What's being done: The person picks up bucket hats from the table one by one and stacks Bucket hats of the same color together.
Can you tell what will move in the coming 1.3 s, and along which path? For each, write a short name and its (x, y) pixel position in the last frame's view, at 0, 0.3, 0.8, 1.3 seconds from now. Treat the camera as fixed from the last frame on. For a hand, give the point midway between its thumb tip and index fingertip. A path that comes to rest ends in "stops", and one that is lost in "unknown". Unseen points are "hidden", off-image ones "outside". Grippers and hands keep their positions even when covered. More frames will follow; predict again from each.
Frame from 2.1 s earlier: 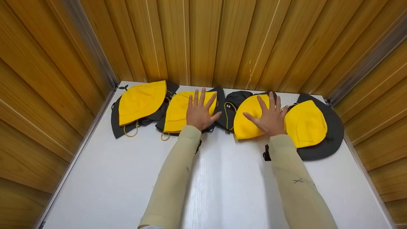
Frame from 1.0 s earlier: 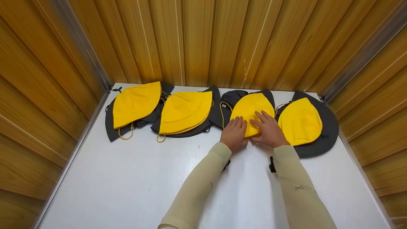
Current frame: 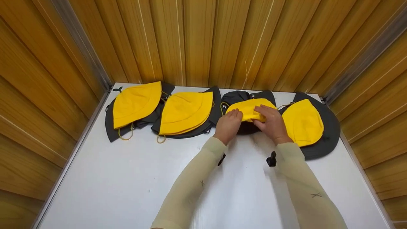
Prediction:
yellow bucket hat: (251, 109) (247, 112) (248, 119) (241, 118)
left hand: (242, 118) (235, 115) (227, 113) (211, 115)
right hand: (257, 116) (258, 114) (265, 121) (274, 122)

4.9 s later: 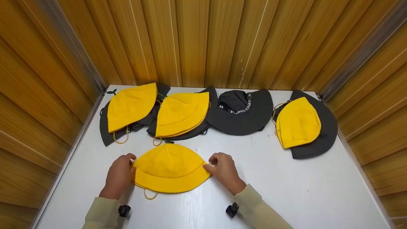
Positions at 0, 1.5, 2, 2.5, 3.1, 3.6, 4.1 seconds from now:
yellow bucket hat: (298, 123) (298, 123) (298, 121) (300, 116) (302, 113) (303, 99) (296, 94)
right hand: (210, 166) (309, 141) (306, 138) (310, 128) (311, 116) (314, 105) (310, 102)

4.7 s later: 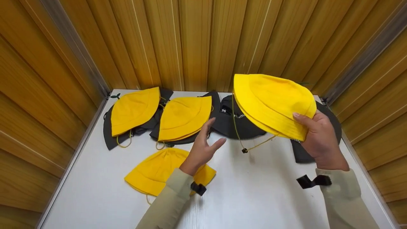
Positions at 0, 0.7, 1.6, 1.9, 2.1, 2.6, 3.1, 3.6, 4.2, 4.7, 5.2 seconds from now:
yellow bucket hat: (275, 106) (254, 121) (248, 120) (248, 120) (249, 119) (232, 121) (200, 117) (175, 130) (169, 157) (169, 167) (171, 171)
left hand: (223, 129) (246, 122) (244, 127) (244, 130) (231, 124) (201, 119) (168, 114) (144, 126) (141, 153) (143, 163) (144, 169)
right hand: (296, 111) (279, 125) (279, 123) (281, 122) (281, 121) (263, 124) (236, 123) (212, 136) (206, 158) (206, 166) (206, 169)

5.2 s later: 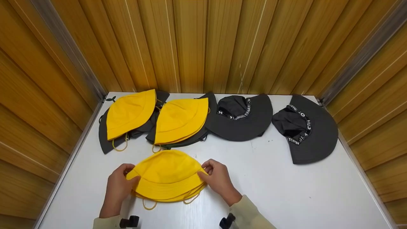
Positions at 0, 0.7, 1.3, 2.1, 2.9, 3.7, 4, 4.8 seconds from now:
yellow bucket hat: (181, 120) (181, 120) (181, 120) (181, 120) (187, 120) (196, 115) (208, 104) (220, 109)
left hand: (140, 173) (144, 171) (163, 160) (165, 126) (173, 125) (180, 118) (189, 115) (199, 124)
right hand: (203, 172) (195, 168) (174, 181) (174, 181) (174, 181) (174, 181) (175, 180) (243, 108)

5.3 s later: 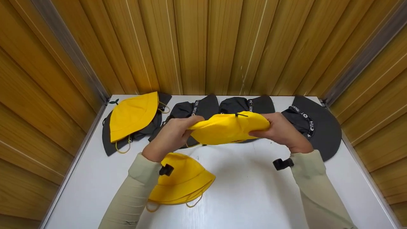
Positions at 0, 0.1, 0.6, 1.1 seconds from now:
yellow bucket hat: (228, 128) (228, 128) (228, 125) (224, 113)
left hand: (205, 130) (204, 129) (193, 118) (186, 112)
right hand: (252, 131) (254, 133) (259, 131) (260, 124)

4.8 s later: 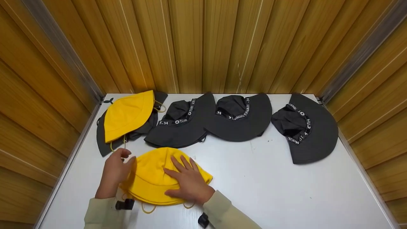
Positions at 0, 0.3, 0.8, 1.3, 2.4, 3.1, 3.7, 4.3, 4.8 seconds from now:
yellow bucket hat: (129, 115) (129, 115) (129, 113) (129, 113) (140, 93) (162, 97) (190, 112) (203, 111) (196, 110)
left hand: (136, 158) (129, 135) (118, 133) (118, 133) (127, 103) (146, 107) (162, 116) (166, 116) (177, 118)

